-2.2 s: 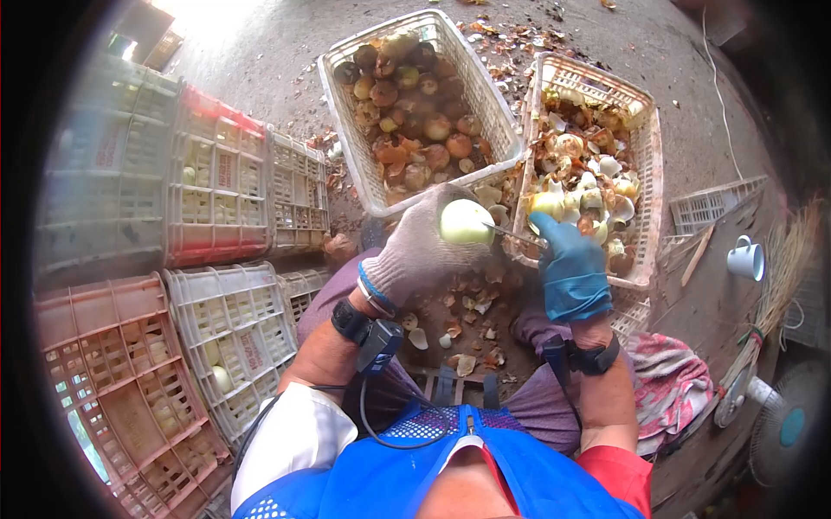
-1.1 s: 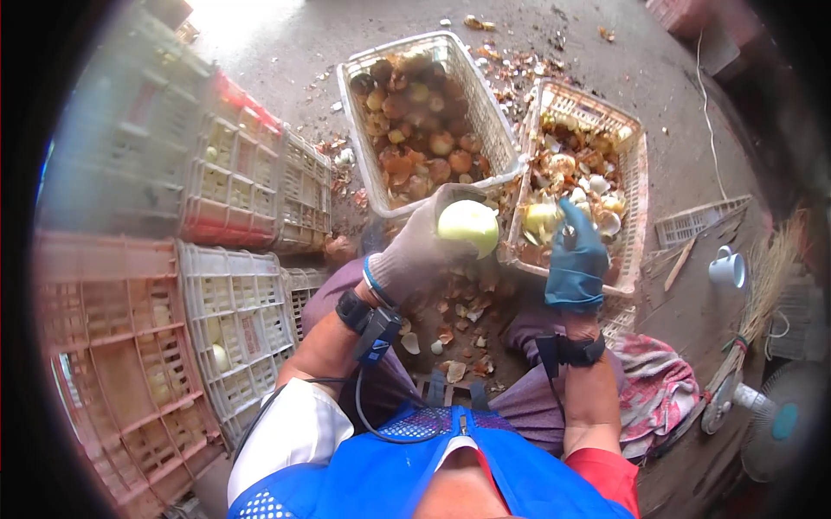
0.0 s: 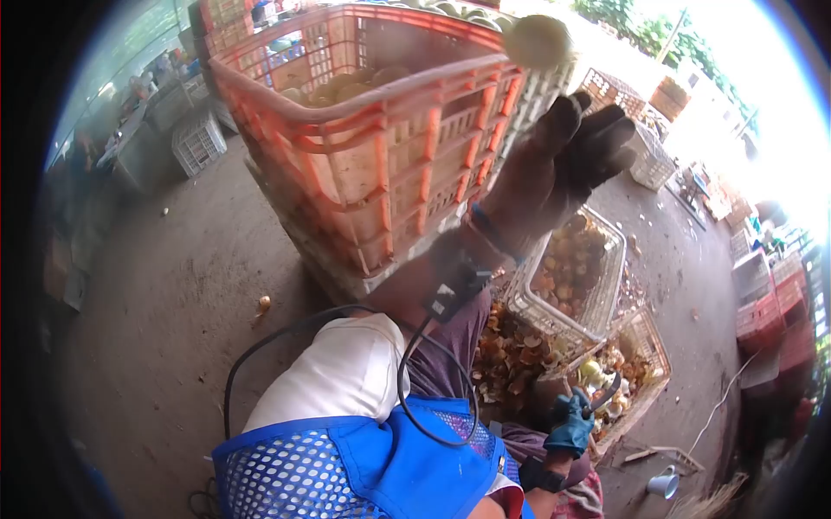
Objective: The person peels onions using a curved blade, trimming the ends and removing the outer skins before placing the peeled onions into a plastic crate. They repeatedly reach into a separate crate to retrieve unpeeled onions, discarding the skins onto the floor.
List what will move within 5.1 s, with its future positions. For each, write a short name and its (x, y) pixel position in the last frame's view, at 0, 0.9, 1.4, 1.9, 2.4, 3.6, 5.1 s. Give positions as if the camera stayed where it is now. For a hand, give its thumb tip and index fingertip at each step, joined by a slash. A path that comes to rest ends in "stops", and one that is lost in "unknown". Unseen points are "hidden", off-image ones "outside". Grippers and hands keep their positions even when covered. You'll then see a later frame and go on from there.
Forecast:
curved knife: (606, 396) (629, 355) (632, 345) (626, 352) (620, 358) (625, 351) (627, 344)
left hand: (561, 100)/(595, 102) (569, 279)/(566, 279) (545, 301)/(547, 307) (539, 318)/(536, 318) (551, 309)/(563, 305) (602, 349)/(611, 326) (605, 339)/(610, 318)
right hand: (576, 395)/(577, 388) (608, 352)/(605, 349) (614, 340)/(609, 342) (616, 342)/(610, 345) (607, 353)/(605, 351) (612, 347)/(604, 346) (618, 345)/(623, 339)

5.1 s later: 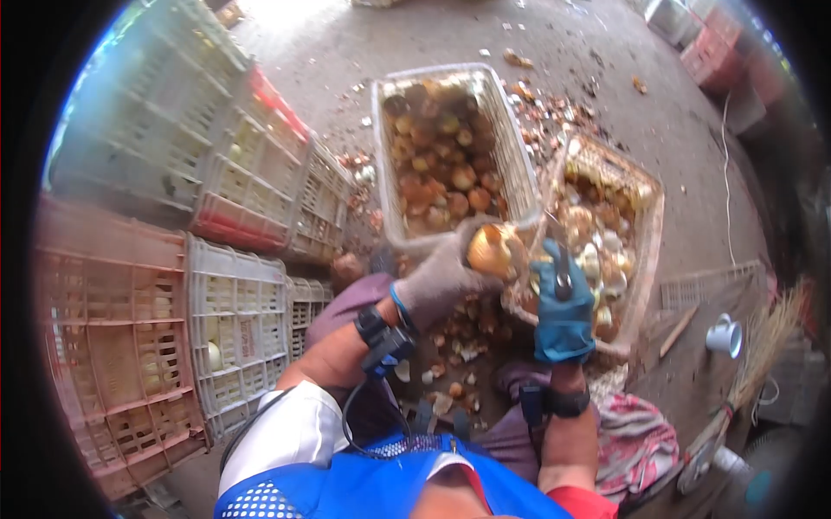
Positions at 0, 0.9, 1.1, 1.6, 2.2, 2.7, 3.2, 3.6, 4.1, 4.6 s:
curved knife: (560, 254) (517, 280) (517, 283) (521, 286) (522, 284) (523, 287) (526, 285) (525, 272) (553, 287) (576, 266)
yellow onion: (492, 250) (494, 255) (488, 248) (488, 247) (490, 255) (483, 265) (488, 261) (488, 261) (513, 295) (507, 272)
left hand: (508, 286)/(502, 231) (515, 281)/(500, 236) (511, 274)/(497, 226) (503, 285)/(487, 216) (511, 288)/(498, 240) (496, 292)/(493, 253) (507, 285)/(497, 242) (501, 282)/(491, 240) (516, 323)/(515, 263) (520, 312)/(513, 239)
right hand: (543, 268)/(548, 247) (544, 303)/(540, 274) (548, 308)/(539, 278) (546, 308)/(540, 280) (556, 307)/(549, 280) (556, 298)/(547, 276) (556, 302)/(550, 277) (522, 300)/(522, 283) (541, 287)/(549, 273) (548, 284)/(551, 278)

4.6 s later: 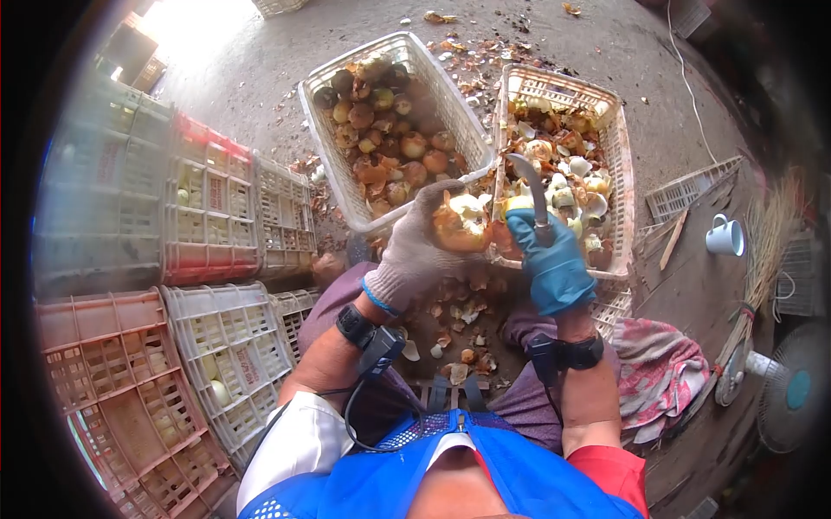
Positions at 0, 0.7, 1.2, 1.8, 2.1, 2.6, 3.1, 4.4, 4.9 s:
curved knife: (536, 197) (540, 201) (533, 194) (541, 189) (513, 225) (512, 221) (516, 236) (481, 236) (478, 239)
yellow onion: (461, 223) (438, 205) (465, 222) (474, 229) (464, 207) (474, 217) (480, 232) (467, 218) (474, 230)
left hand: (486, 261)/(458, 188) (471, 232)/(428, 177) (495, 255)/(460, 190) (472, 222)/(482, 211) (475, 222)/(470, 186) (493, 247)/(474, 195) (499, 267)/(485, 209) (476, 229)/(478, 206) (493, 247)/(481, 211)
right hand: (511, 224)/(515, 217) (522, 232)/(523, 222) (497, 222)/(488, 213) (524, 217)/(527, 200) (521, 235)/(516, 199) (493, 242)/(500, 188) (492, 237)/(492, 216) (516, 241)/(507, 208) (521, 238)/(511, 207)

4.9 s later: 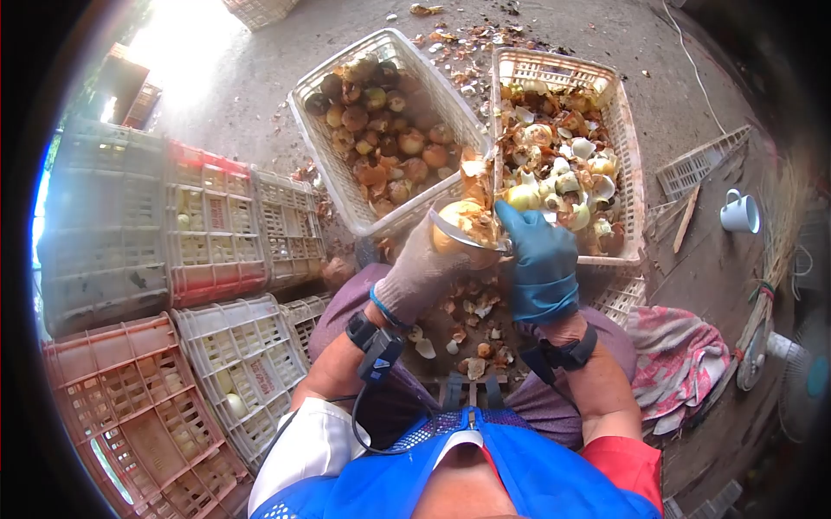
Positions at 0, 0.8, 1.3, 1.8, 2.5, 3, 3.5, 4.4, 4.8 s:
curved knife: (470, 239) (505, 198) (525, 192) (490, 213) (469, 208) (495, 212) (499, 219) (534, 185) (504, 217)
yellow onion: (465, 230) (453, 223) (446, 210) (428, 193) (413, 183) (418, 181) (427, 180) (448, 183) (443, 182)
left hand: (485, 247)/(472, 208) (474, 257)/(449, 197) (473, 243)/(439, 182) (459, 222)/(404, 166) (435, 205)/(402, 171) (450, 195)/(409, 174) (461, 201)/(408, 175) (471, 195)/(434, 175) (410, 190)/(458, 167)
right hand: (515, 234)/(501, 202) (487, 237)/(483, 229) (506, 220)/(503, 212) (490, 247)/(485, 228) (485, 227)/(487, 204) (492, 226)/(491, 191) (489, 226)/(489, 205) (499, 216)/(497, 211) (494, 224)/(500, 197)

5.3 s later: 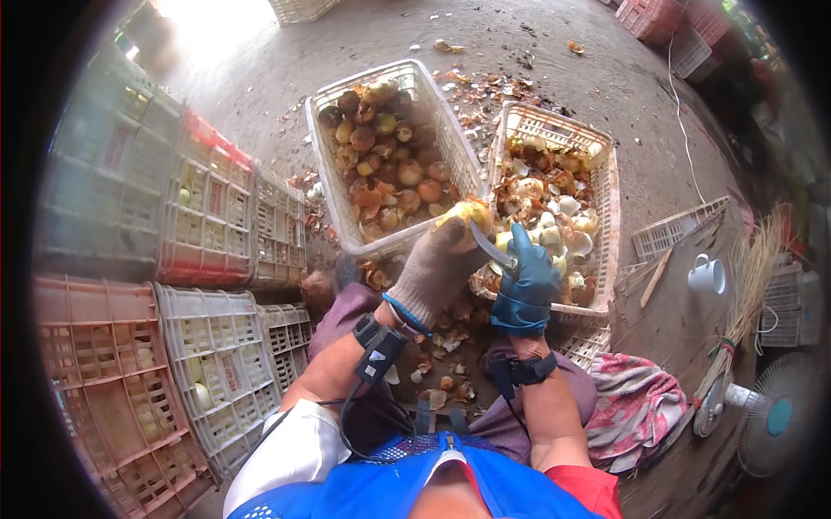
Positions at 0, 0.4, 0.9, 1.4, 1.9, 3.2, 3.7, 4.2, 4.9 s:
curved knife: (492, 248) (496, 257) (508, 258) (498, 247) (512, 262) (548, 233) (585, 224) (506, 258) (502, 254)
yellow onion: (467, 223) (465, 227) (457, 222) (460, 230) (451, 228) (470, 249) (479, 251) (455, 228) (455, 229)
left hand: (449, 221)/(476, 209) (449, 217)/(478, 212) (436, 212)/(464, 211) (439, 214)/(470, 218) (437, 221)/(458, 214) (484, 277)/(469, 230) (474, 253)/(479, 226) (454, 244)/(446, 208) (457, 249)/(446, 205)
right hand: (513, 258)/(517, 226) (492, 257)/(499, 231) (506, 263)/(505, 232) (520, 258)/(523, 219) (501, 265)/(503, 239) (503, 250)/(503, 239) (542, 241)/(543, 233) (519, 271)/(512, 230) (528, 270)/(518, 230)

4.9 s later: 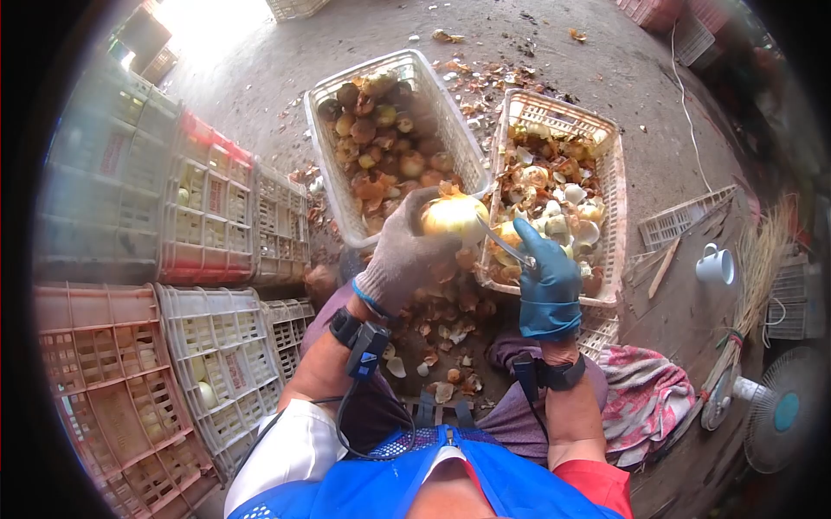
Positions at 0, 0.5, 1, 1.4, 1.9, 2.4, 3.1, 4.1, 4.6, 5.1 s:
curved knife: (505, 244) (521, 228) (589, 209) (544, 220) (503, 249) (497, 241) (521, 234) (594, 220) (488, 246) (510, 233)
yellow onion: (456, 219) (458, 223) (489, 228) (467, 243) (446, 223) (449, 215) (469, 237) (475, 232) (452, 213) (452, 214)
left hand: (458, 239)/(447, 195) (471, 246)/(449, 194) (477, 252)/(467, 190) (476, 253)/(467, 212) (450, 223)/(443, 194) (477, 237)/(425, 177) (479, 253)/(461, 203) (473, 235)/(468, 199) (432, 210)/(445, 189) (458, 227)/(438, 182)
right hand: (533, 260)/(521, 219) (500, 258)/(498, 246) (528, 230)/(522, 217) (522, 236)/(522, 231) (520, 262)/(513, 227) (513, 266)/(517, 232) (501, 252)/(507, 232) (560, 238)/(575, 224) (509, 270)/(506, 225) (493, 258)/(499, 239)

